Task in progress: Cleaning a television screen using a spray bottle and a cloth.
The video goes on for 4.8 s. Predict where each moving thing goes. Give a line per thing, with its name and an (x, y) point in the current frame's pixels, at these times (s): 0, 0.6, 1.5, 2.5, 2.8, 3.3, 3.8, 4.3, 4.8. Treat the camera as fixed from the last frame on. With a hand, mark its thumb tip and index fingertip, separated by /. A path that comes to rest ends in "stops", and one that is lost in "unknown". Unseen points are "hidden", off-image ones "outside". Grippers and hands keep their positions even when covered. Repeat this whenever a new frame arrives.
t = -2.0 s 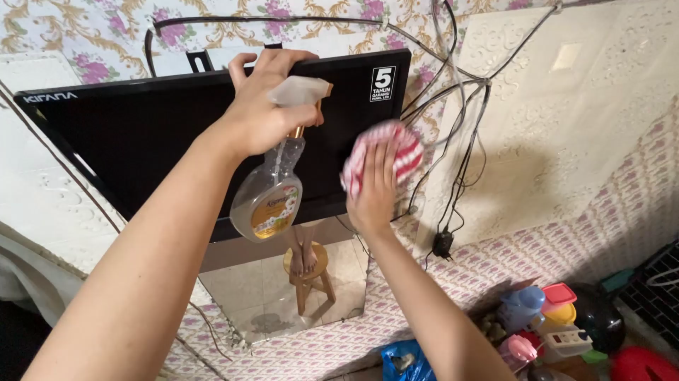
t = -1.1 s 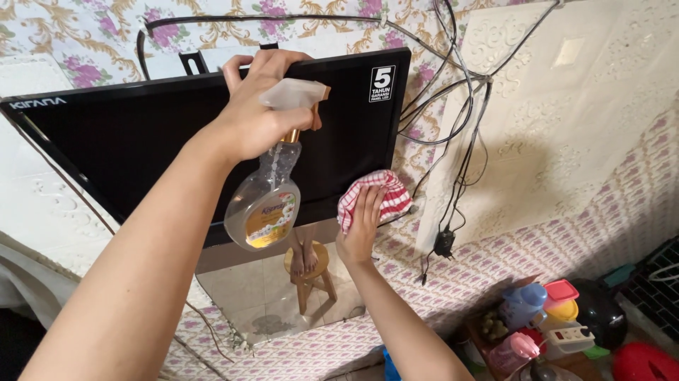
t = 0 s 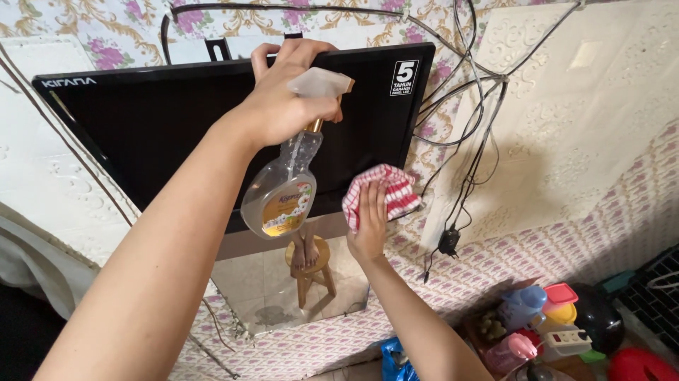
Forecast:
clear spray bottle with yellow label: (289, 174) (287, 178) (289, 177) (154, 196) (142, 209) (150, 200) (64, 267) (6, 374) (83, 240)
red and white checked cloth: (381, 195) (385, 156) (394, 149) (181, 229) (172, 231) (361, 191) (260, 103) (100, 159) (206, 217)
left hand: (336, 119)/(348, 99) (336, 124)/(349, 105) (337, 126)/(351, 105) (187, 113)/(199, 45) (160, 132)/(189, 111) (159, 119)/(197, 95) (49, 184)/(62, 90) outside (111, 171)/(125, 144)
right hand: (359, 215)/(366, 182) (352, 170)/(364, 141) (356, 167)/(370, 136) (203, 264)/(199, 245) (209, 259)/(210, 250) (341, 214)/(338, 186) (229, 134)/(222, 88) (117, 198)/(61, 172) (215, 248)/(196, 237)

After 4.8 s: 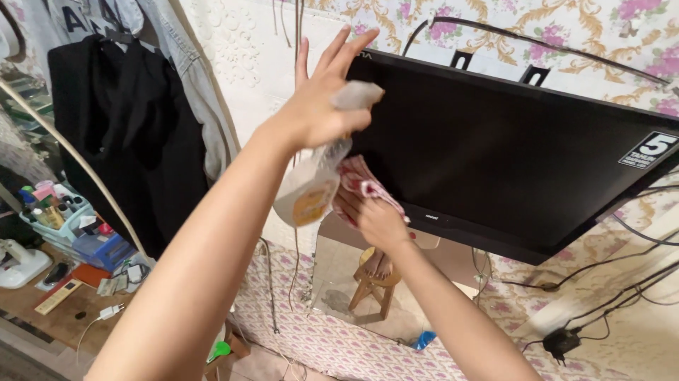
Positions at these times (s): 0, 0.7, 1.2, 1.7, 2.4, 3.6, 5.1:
clear spray bottle with yellow label: (319, 167) (320, 163) (325, 161) (323, 174) (377, 279) (351, 146) (339, 150)
red and white checked cloth: (366, 190) (365, 206) (488, 246) (544, 121) (574, 189) (450, 188) (579, 146)
left hand: (366, 126)/(379, 110) (361, 112)/(371, 70) (356, 112)/(376, 68) (348, 122)/(375, 92) (405, 235)/(402, 223) (394, 92)/(406, 69) (380, 86)/(392, 68)
right hand: (360, 220)/(350, 202) (366, 234)/(354, 219) (493, 262)/(457, 240) (479, 151)/(497, 98) (522, 222)/(530, 175) (436, 211)/(421, 178) (505, 160)/(545, 118)

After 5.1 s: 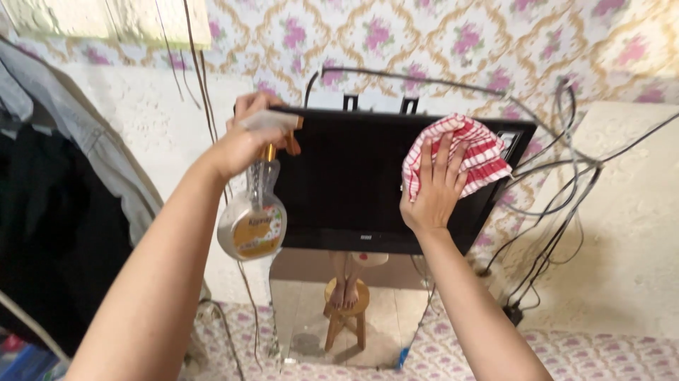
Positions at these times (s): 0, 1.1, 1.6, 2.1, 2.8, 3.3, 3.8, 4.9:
clear spray bottle with yellow label: (257, 199) (261, 206) (254, 209) (253, 207) (313, 111) (373, 116) (396, 125) (269, 159)
red and white checked cloth: (456, 157) (484, 108) (358, 99) (353, 95) (448, 93) (488, 72) (522, 59) (511, 6)
left hand: (282, 135)/(292, 118) (285, 148)/(301, 127) (285, 150)/(295, 122) (289, 153)/(299, 128) (359, 38)/(349, 52) (423, 39)/(403, 52) (452, 55)/(442, 68) (318, 96)/(324, 102)
right hand: (407, 178)/(426, 140) (456, 113)/(458, 108) (365, 116)/(349, 101) (352, 110)/(347, 89) (469, 94)/(455, 68) (496, 77)/(507, 65) (525, 75)/(549, 58) (489, 17)/outside

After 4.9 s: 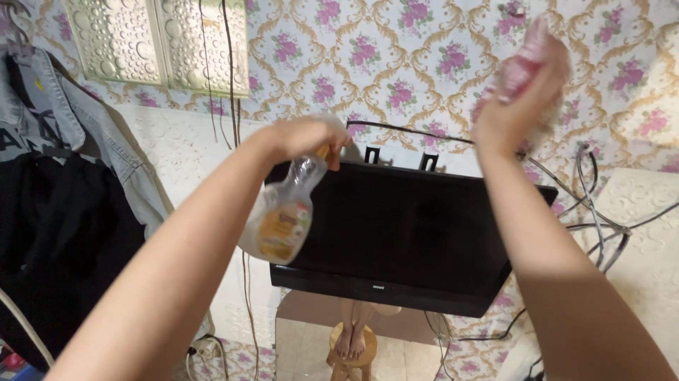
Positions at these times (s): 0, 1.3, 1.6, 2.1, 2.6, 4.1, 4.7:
clear spray bottle with yellow label: (286, 201) (281, 226) (280, 226) (282, 220) (281, 220) (283, 215) (279, 214)
red and white checked cloth: (522, 76) (399, 111) (346, 122) (449, 129) (359, 118) (369, 152) (357, 145)
left hand: (337, 146)/(343, 152) (325, 168)/(328, 183) (321, 167)/(327, 183) (324, 162)/(330, 178) (323, 161)/(329, 174) stops
right hand: (501, 85)/(556, 40) (412, 147)/(377, 134) (365, 153)/(345, 157) (459, 166)/(431, 155) (368, 146)/(347, 151) (360, 160)/(347, 149) (365, 164)/(353, 142)

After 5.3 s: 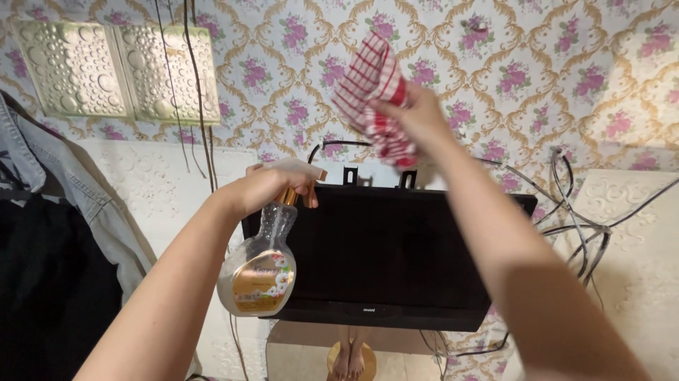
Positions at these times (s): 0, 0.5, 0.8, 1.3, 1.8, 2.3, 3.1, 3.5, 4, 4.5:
red and white checked cloth: (377, 101) (386, 173) (410, 152) (398, 160) (307, 138) (335, 134) (466, 150) (395, 101) (332, 136) (464, 147)
left hand: (302, 188)/(321, 186) (304, 188)/(315, 203) (304, 184)/(316, 192) (300, 181)/(322, 176) (302, 195)/(311, 208) (301, 192)/(311, 208) (301, 190)/(311, 208) (304, 188)/(311, 205) (299, 189)/(310, 202) (301, 186)/(321, 185)
right hand: (372, 105)/(373, 99) (401, 190)/(387, 172) (413, 158)/(406, 134) (408, 179)/(404, 168) (293, 165)/(272, 158) (344, 155)/(306, 155) (476, 180)/(437, 167) (389, 134)/(362, 112) (344, 167)/(318, 175) (463, 177)/(430, 173)

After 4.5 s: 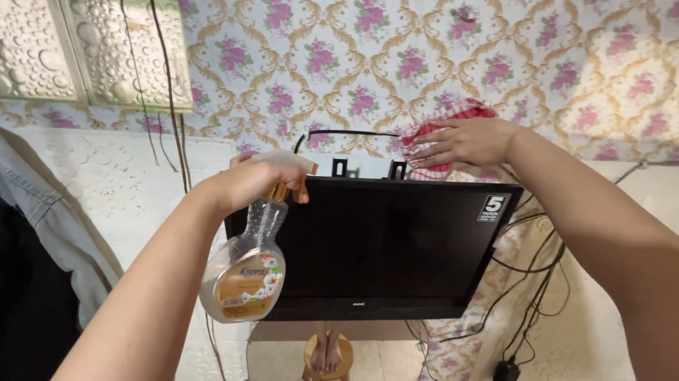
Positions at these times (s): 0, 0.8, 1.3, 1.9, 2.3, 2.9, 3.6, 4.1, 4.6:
clear spray bottle with yellow label: (253, 250) (264, 246) (257, 242) (255, 246) (258, 248) (238, 261) (239, 262) (249, 262) (264, 256)
red and white checked cloth: (448, 140) (421, 180) (332, 179) (372, 183) (466, 188) (505, 191) (453, 199) (506, 195) (529, 212)
left hand: (293, 181)/(311, 180) (289, 181)/(308, 177) (268, 173)/(283, 130) (273, 174)/(291, 137) (280, 178)/(299, 144) (270, 188)/(297, 169) (276, 186)/(301, 174) (289, 188)/(307, 169) (296, 185)/(318, 179)
right hand: (447, 169)/(415, 166) (382, 174)/(375, 164) (289, 170)/(290, 181) (324, 168)/(325, 179) (427, 180)/(424, 190) (460, 180)/(457, 190) (403, 185)/(398, 191) (459, 174)/(468, 182) (556, 196)/(536, 199)

